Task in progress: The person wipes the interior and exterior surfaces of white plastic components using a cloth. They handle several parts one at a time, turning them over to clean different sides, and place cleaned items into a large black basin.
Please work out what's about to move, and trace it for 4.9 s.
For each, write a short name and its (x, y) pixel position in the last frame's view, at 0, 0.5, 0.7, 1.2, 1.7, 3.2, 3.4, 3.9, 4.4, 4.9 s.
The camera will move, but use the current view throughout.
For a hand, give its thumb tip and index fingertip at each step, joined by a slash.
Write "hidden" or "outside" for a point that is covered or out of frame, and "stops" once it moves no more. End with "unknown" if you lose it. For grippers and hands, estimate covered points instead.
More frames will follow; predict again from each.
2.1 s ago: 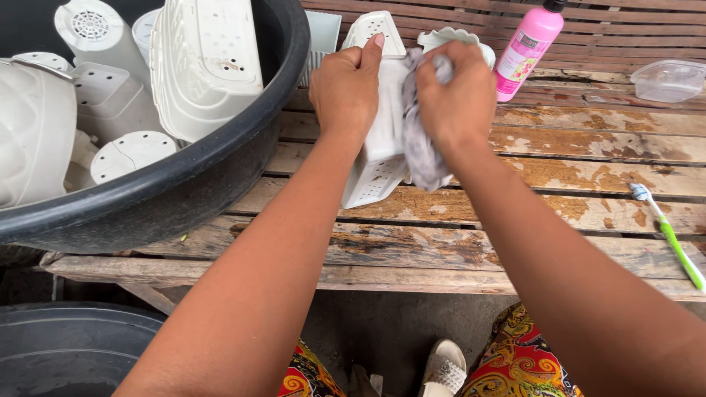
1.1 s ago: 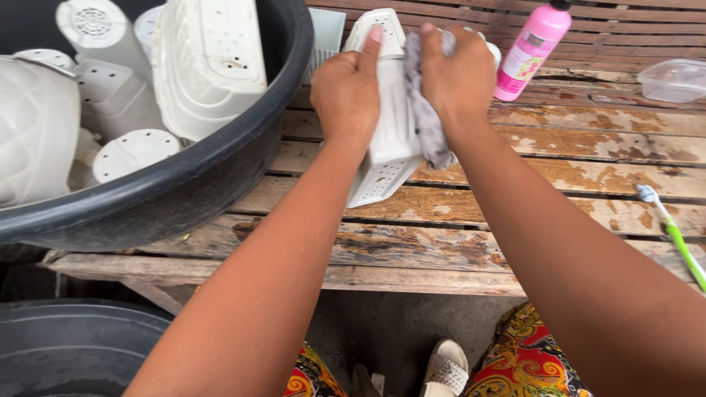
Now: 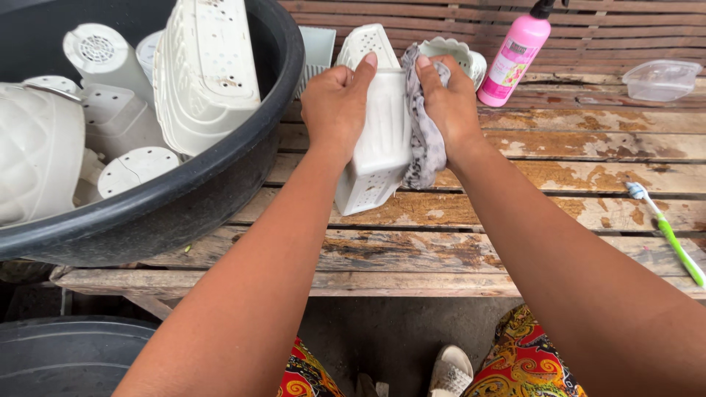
white plastic hanging planter: (381, 138) (381, 139) (380, 149) (370, 140) (377, 133) (427, 135) (428, 143) (414, 159) (411, 164) (412, 169)
grey patterned cloth: (422, 127) (405, 117) (408, 115) (396, 126) (408, 150) (469, 210) (475, 224) (480, 229) (372, 213) (372, 211)
left hand: (374, 58)/(357, 106) (360, 54)/(355, 72) (379, 49)/(369, 69) (369, 40)/(358, 74) (370, 47)/(357, 85) (375, 110)/(350, 98) (365, 125)/(354, 106) (352, 150)/(351, 117) (338, 167)/(340, 132) (340, 171)/(345, 140)
right hand: (422, 59)/(413, 69) (392, 42)/(397, 57) (425, 32)/(421, 45) (401, 50)/(394, 73) (424, 78)/(421, 81) (472, 134)/(485, 135) (463, 158)/(471, 158) (467, 165)/(475, 164) (372, 193)/(393, 169) (376, 196)/(384, 172)

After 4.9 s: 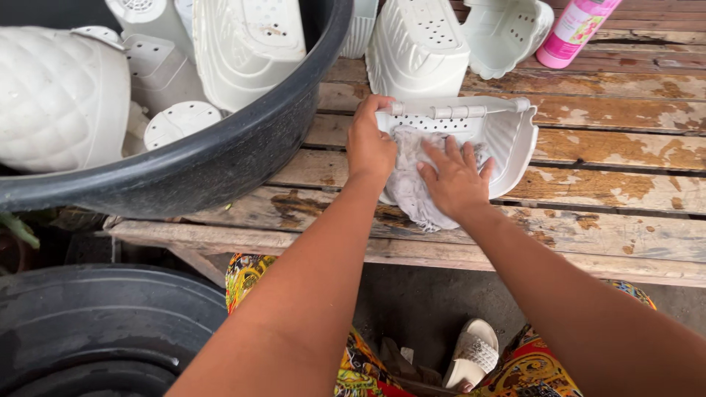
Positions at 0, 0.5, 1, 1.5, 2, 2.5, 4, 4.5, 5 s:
white plastic hanging planter: (463, 138) (458, 146) (445, 143) (458, 143) (457, 139) (452, 138) (461, 146) (458, 139) (446, 141)
grey patterned cloth: (413, 183) (403, 212) (441, 182) (422, 206) (414, 184) (434, 184) (426, 214) (427, 206) (443, 196)
right hand: (418, 166)/(428, 141) (381, 180)/(390, 145) (445, 165)/(450, 148) (396, 178)/(398, 154) (415, 178)/(411, 152) (433, 174)/(434, 151) (402, 183)/(394, 162) (410, 179)/(410, 148) (437, 170)/(436, 150)

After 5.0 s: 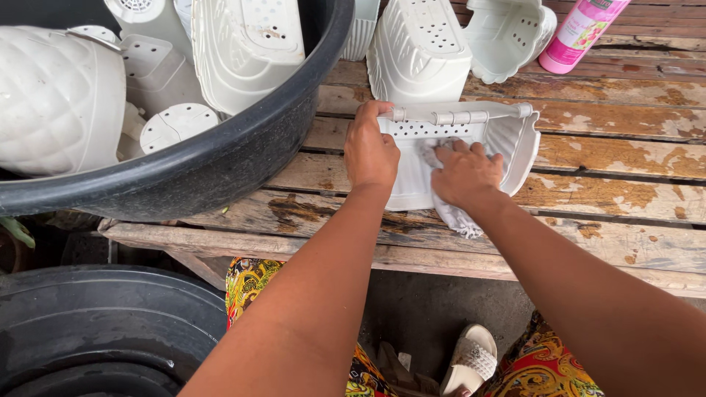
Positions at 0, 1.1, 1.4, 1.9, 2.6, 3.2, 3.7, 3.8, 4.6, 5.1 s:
white plastic hanging planter: (450, 146) (451, 145) (457, 142) (460, 148) (456, 144) (446, 151) (481, 109) (478, 104) (480, 98) (474, 97)
grey patterned cloth: (447, 201) (430, 173) (429, 175) (459, 186) (438, 189) (435, 187) (450, 153) (444, 144) (438, 151) (439, 169)
left hand: (382, 141)/(388, 111) (380, 140)/(386, 108) (384, 141)/(388, 109) (379, 142)/(386, 109) (378, 145)/(376, 103) (376, 176)/(365, 176) (428, 147)/(419, 126) (430, 134)/(417, 106) (436, 175)/(419, 119) (427, 167)/(419, 129)
right hand: (441, 174)/(440, 153) (431, 172)/(446, 150) (432, 175)/(439, 153) (386, 189)/(397, 157) (438, 182)/(440, 148) (429, 200)/(443, 153) (448, 169)/(459, 134) (444, 165)/(452, 132) (436, 175)/(441, 132) (436, 180)/(439, 159)

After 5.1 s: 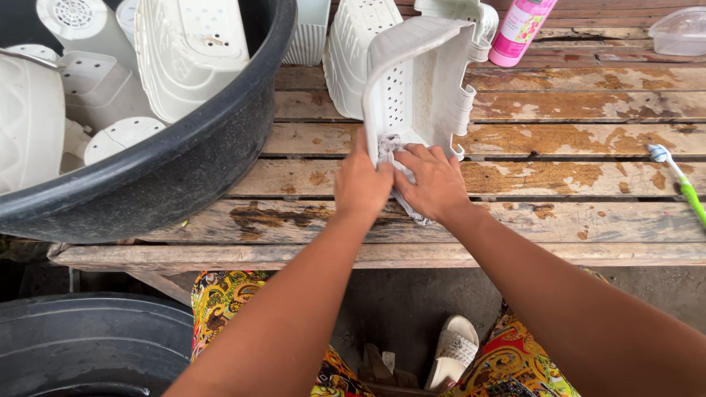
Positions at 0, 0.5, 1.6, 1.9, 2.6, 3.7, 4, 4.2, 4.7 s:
white plastic hanging planter: (419, 94) (421, 91) (420, 102) (420, 94) (420, 99) (418, 95) (418, 94) (417, 95) (433, 90)
grey patterned cloth: (397, 165) (398, 139) (394, 158) (391, 143) (394, 162) (395, 173) (391, 151) (390, 150) (423, 194)
right hand: (394, 177)/(396, 156) (396, 161)/(403, 148) (396, 184)/(396, 163) (392, 169)/(396, 156) (402, 185)/(396, 168) (397, 187)/(398, 172) (390, 171)/(398, 160) (390, 169)/(396, 157) (419, 168)/(418, 150)

